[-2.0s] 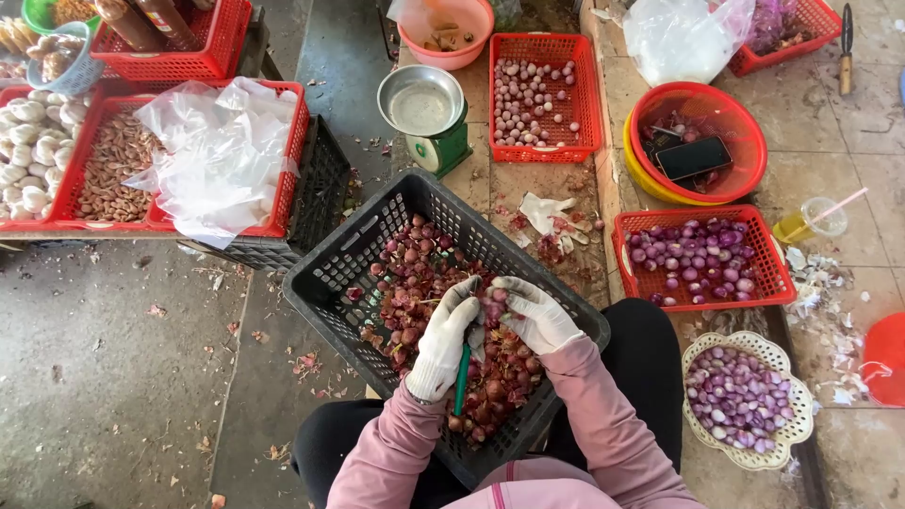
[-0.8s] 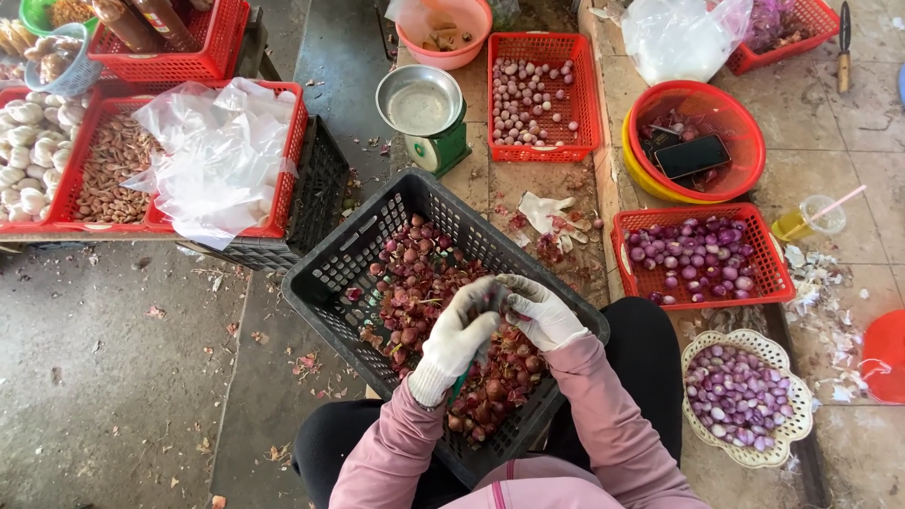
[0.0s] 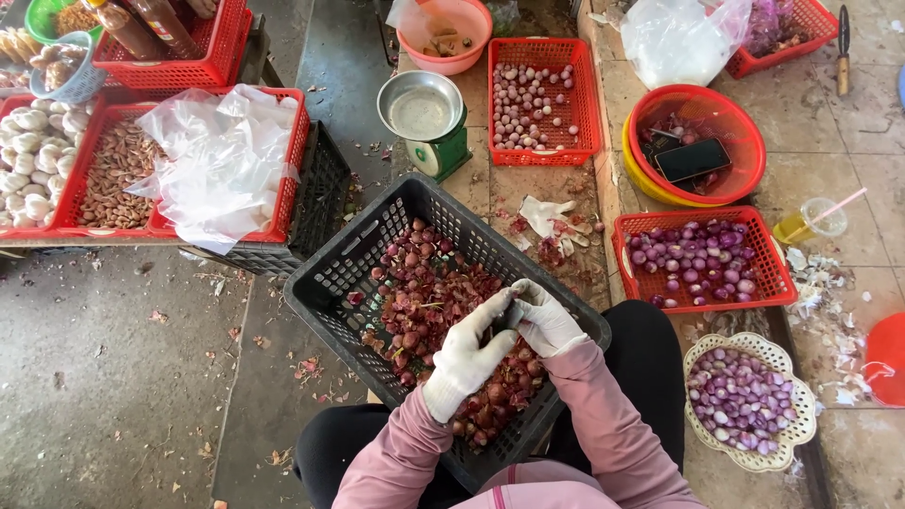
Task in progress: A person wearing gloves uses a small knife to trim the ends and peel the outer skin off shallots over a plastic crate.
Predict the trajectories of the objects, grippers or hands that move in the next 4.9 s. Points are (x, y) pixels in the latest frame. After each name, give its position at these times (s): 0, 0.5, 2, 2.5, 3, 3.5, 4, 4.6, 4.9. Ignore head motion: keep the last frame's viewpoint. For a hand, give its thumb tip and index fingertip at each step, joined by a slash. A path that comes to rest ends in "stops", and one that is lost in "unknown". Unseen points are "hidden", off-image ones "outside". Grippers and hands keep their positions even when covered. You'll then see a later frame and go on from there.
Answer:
small knife with green handle: (501, 325) (473, 355) (476, 359) (477, 362) (468, 355) (482, 364) (468, 355) (479, 369) (473, 360)
left hand: (505, 333)/(502, 290) (490, 322)/(489, 286) (492, 323)/(494, 288) (492, 326)/(498, 288) (478, 312)/(479, 279) (506, 337)/(498, 287) (477, 312)/(475, 281) (501, 328)/(498, 298) (492, 319)/(493, 307)
right hand: (513, 300)/(516, 288) (514, 296)/(509, 284) (516, 298)/(512, 287) (512, 300)/(513, 279) (637, 255)/(615, 247) (512, 302)/(514, 283) (511, 301)/(502, 284) (499, 299)/(506, 288) (503, 302)/(500, 286)

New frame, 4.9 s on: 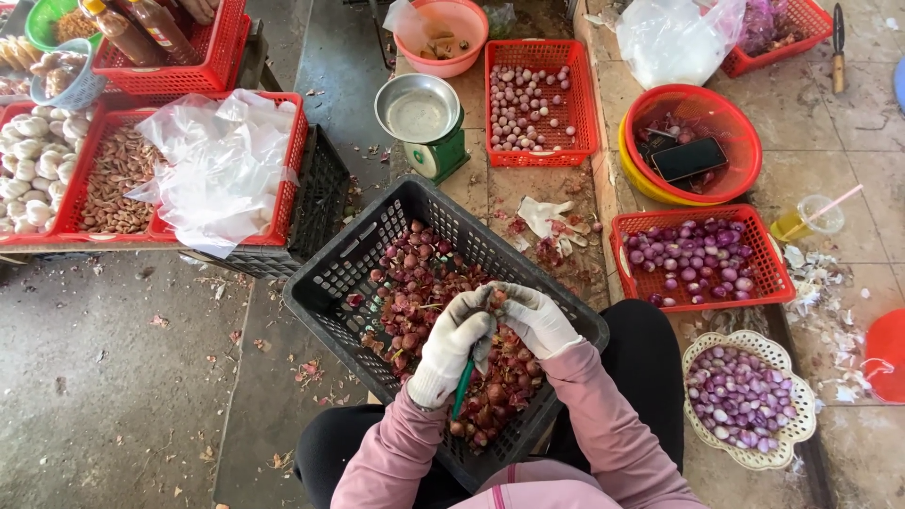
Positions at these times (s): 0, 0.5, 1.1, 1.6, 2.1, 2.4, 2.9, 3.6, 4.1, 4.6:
small knife with green handle: (471, 359) (468, 353) (468, 352) (483, 363) (495, 326) (474, 358) (496, 326) (476, 361) (483, 361) (476, 367)
left hand: (489, 318)/(490, 306) (481, 314)/(463, 277) (475, 311)/(468, 281) (504, 332)/(497, 289) (501, 327)/(490, 286) (483, 315)/(484, 286) (503, 329)/(495, 288) (489, 321)/(493, 292) (500, 331)/(492, 284) (495, 319)/(491, 288)

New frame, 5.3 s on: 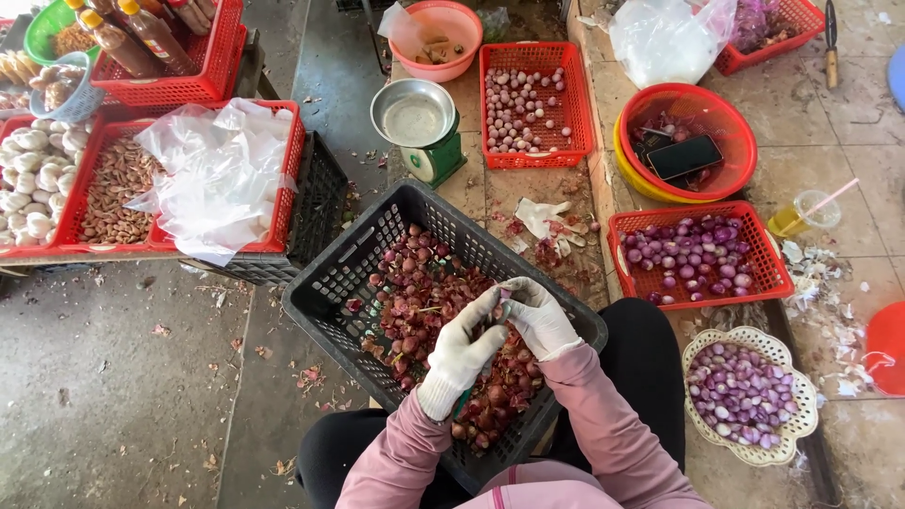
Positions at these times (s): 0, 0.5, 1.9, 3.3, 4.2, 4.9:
small knife with green handle: (478, 365) (473, 361) (472, 363) (460, 339) (440, 324) (477, 340)
round purple shallot: hidden hidden hidden hidden (480, 307) (499, 289)
left hand: (498, 328)/(492, 290) (488, 321)/(485, 283) (493, 324)/(488, 287) (468, 307)/(460, 285) (444, 292)/(443, 289) (497, 325)/(485, 280)
right hand: (501, 299)/(505, 286) (504, 294)/(505, 281) (496, 310)/(502, 273) (538, 277)/(540, 265) (474, 326)/(474, 304) (497, 290)/(500, 278)

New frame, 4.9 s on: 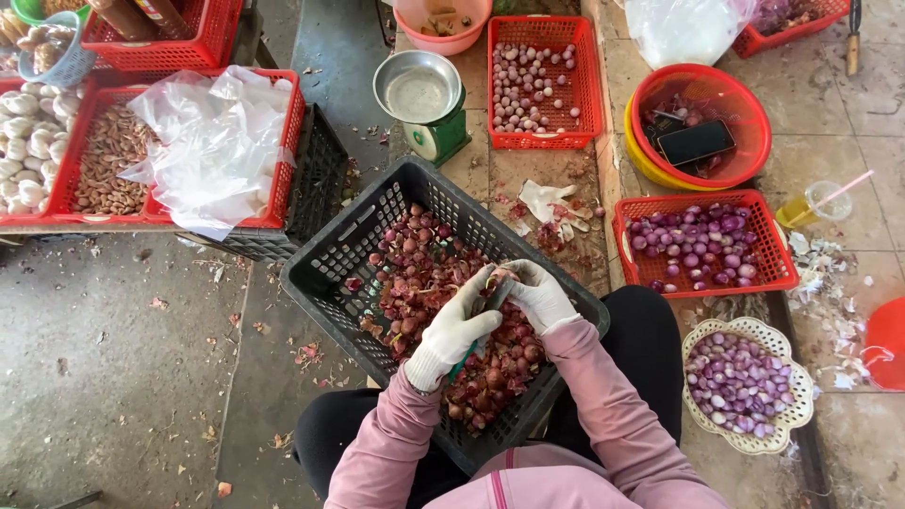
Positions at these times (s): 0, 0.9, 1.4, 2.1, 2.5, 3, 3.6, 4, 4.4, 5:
small knife with green handle: (479, 328) (466, 331) (459, 323) (475, 337) (472, 331) (492, 307) (473, 334) (480, 348) (470, 330) (460, 324)
left hand: (499, 313)/(489, 267) (479, 297)/(476, 279) (469, 292)/(458, 264) (489, 306)/(489, 288) (488, 302)/(482, 277) (502, 306)/(495, 266) (487, 306)/(483, 271) (501, 322)/(497, 275) (478, 298)/(471, 265) (463, 289)/(446, 257)
right hand: (500, 277)/(504, 265) (495, 294)/(488, 268) (503, 283)/(498, 263) (495, 286)/(498, 275) (497, 289)/(491, 268) (510, 279)/(511, 267) (504, 283)/(501, 263) (514, 281)/(508, 265) (513, 284)/(503, 269) (614, 243)/(617, 230)

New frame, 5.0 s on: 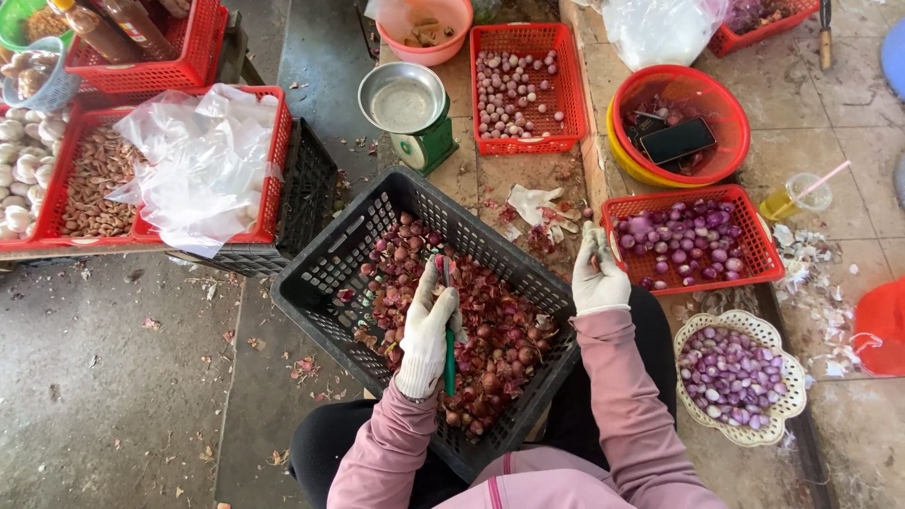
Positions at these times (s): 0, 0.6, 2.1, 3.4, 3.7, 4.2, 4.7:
small knife with green handle: (450, 328) (452, 325) (454, 351) (458, 343) (457, 333) (460, 340) (453, 336)
left hand: (452, 293)/(434, 262) (454, 290)/(433, 259) (484, 313)/(484, 292) (476, 311)/(466, 267) (466, 299)/(462, 265) (478, 311)/(458, 258) (459, 293)/(458, 277)
right hand: (599, 241)/(601, 228) (482, 340)/(469, 334) (495, 285)/(487, 270) (499, 280)/(490, 264) (505, 281)/(496, 265) (503, 283)/(497, 263) (487, 292)/(484, 270)

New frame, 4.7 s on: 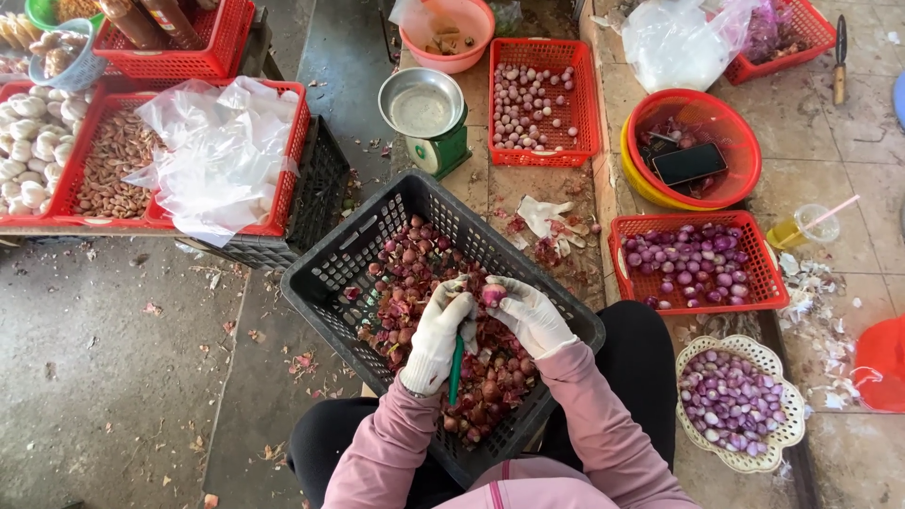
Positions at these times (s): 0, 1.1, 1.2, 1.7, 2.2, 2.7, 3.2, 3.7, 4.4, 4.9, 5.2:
small knife with green handle: (460, 342) (461, 335) (456, 329) (457, 327) (457, 328) (457, 326) (458, 330) (490, 327) (489, 313) (487, 322) (484, 340)
plump magenta shallot: (492, 294) (505, 286) (509, 282) hidden hidden hidden hidden hidden hidden hidden hidden
cluster of red shallots: hidden hidden hidden hidden hidden hidden (492, 314) (522, 289) (512, 288) (513, 283) (520, 290)
left hand: (469, 300)/(468, 284) (467, 299)/(462, 267) (458, 295)/(446, 265) (461, 295)/(444, 264) (461, 294)/(451, 266) (461, 290)/(455, 263) (466, 291)/(457, 261) (503, 327)/(492, 279) (502, 329)/(497, 294) (502, 326)/(486, 274) (499, 323)/(491, 280)
right hand: (496, 301)/(494, 279) (518, 293)/(509, 273) (522, 286)/(514, 267) (495, 337)/(491, 330) (486, 352)/(484, 342) (483, 362)/(483, 348) (476, 337)/(474, 320) (505, 293)/(516, 279) (504, 293)/(500, 278) (508, 291)/(508, 267) (498, 302)/(502, 277)

